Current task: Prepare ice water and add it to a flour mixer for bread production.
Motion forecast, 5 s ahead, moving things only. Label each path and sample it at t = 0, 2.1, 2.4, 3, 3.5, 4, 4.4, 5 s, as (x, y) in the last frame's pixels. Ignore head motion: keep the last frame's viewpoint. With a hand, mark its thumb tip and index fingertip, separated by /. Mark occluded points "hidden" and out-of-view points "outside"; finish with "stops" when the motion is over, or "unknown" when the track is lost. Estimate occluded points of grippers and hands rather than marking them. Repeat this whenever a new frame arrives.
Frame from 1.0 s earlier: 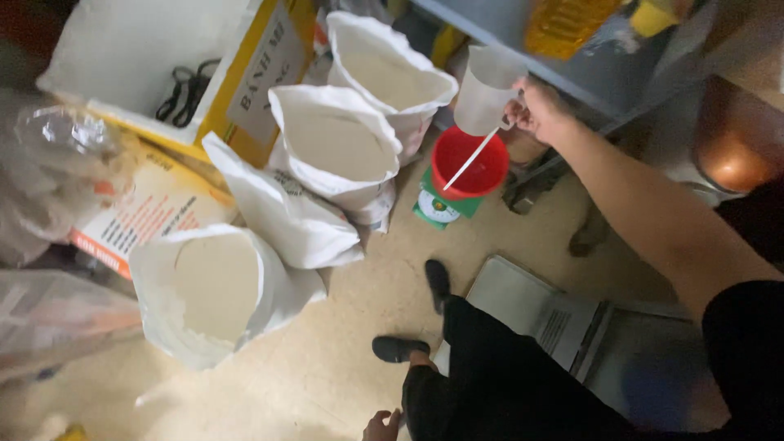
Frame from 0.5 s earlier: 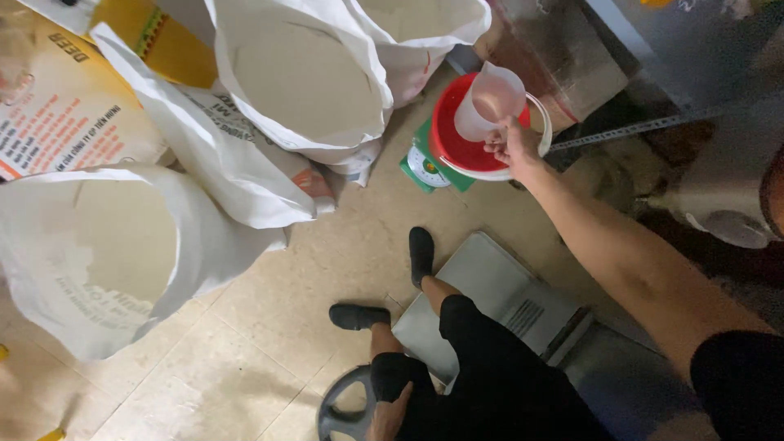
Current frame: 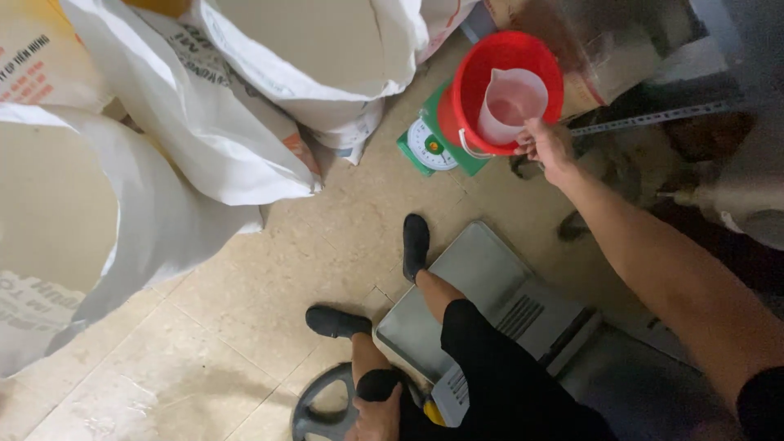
translucent plastic measuring jug: (511, 107) (491, 102) (491, 103) (491, 102) (530, 95) (557, 94) (562, 100) (575, 110)
right hand: (532, 115)/(523, 135) (493, 112)/(510, 129) (492, 112)/(509, 132) (500, 111)/(507, 127) (557, 104)/(554, 107) (600, 89)/(590, 108) (606, 86)/(596, 103) (619, 95)/(610, 108)

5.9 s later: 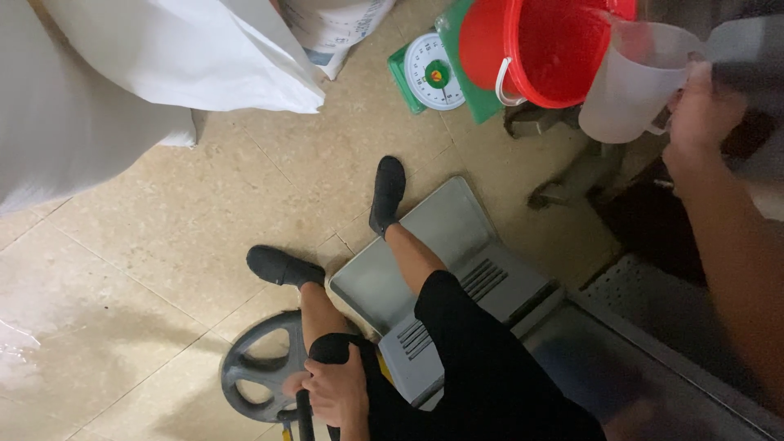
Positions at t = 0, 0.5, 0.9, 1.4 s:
translucent plastic measuring jug: (637, 81) (638, 88) (636, 73) (640, 62)
right hand: (697, 69)/(684, 74) (691, 78)/(678, 99) (689, 62)/(677, 74) (698, 50)/(692, 46)

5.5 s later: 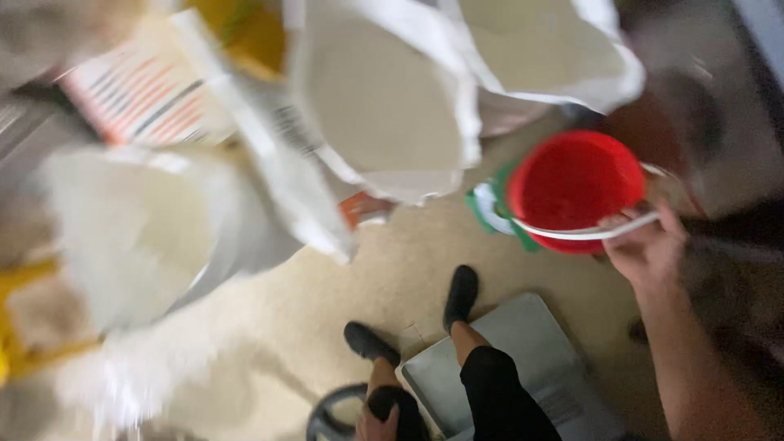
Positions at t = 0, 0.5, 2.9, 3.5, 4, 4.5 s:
red bucket with white handle: (573, 192) (536, 204) outside outside outside outside
left hand: (402, 416)/(372, 407) outside outside outside outside outside
right hand: (664, 199)/(632, 214) (548, 177)/(555, 185) outside outside outside outside

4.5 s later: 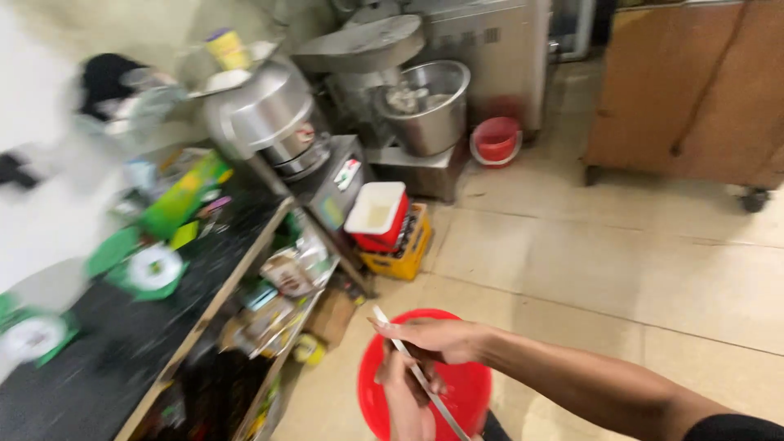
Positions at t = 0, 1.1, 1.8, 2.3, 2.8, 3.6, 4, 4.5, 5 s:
red bucket with white handle: (424, 380) hidden hidden hidden (368, 94) (451, 49) (466, 38) (455, 50) (455, 54)
right hand: (387, 325)/(402, 360) (352, 10)/(342, 27) outside outside outside (479, 46)/(479, 61) (498, 35)/(498, 41) (480, 39)/(479, 44) (482, 39)/(480, 45)

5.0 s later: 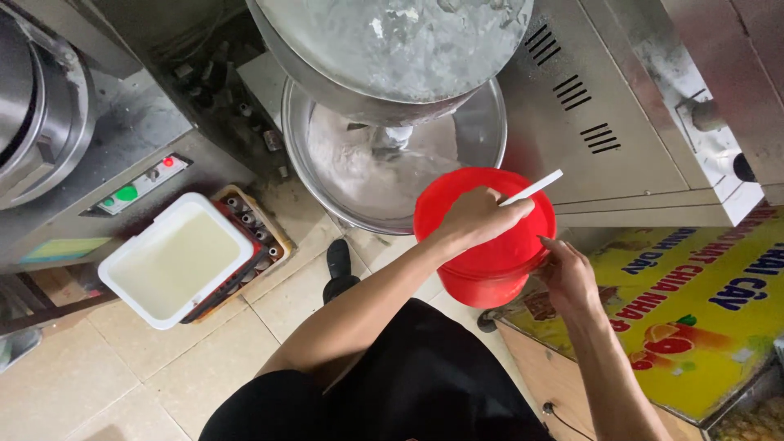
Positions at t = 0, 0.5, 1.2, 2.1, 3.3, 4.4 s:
red bucket with white handle: (484, 234) (491, 222) (487, 217) (494, 205) (512, 177) (493, 290)
left hand: (528, 204)/(493, 229) (536, 209)/(507, 228) (531, 210)/(498, 210) (505, 255)/(506, 240) (453, 267)/(474, 239) (426, 271)/(425, 262)
right hand: (553, 240)/(541, 240) (558, 217)/(546, 218) (554, 209)/(547, 210) (525, 193)/(531, 184) (458, 203)/(477, 201) (527, 292)/(532, 302)

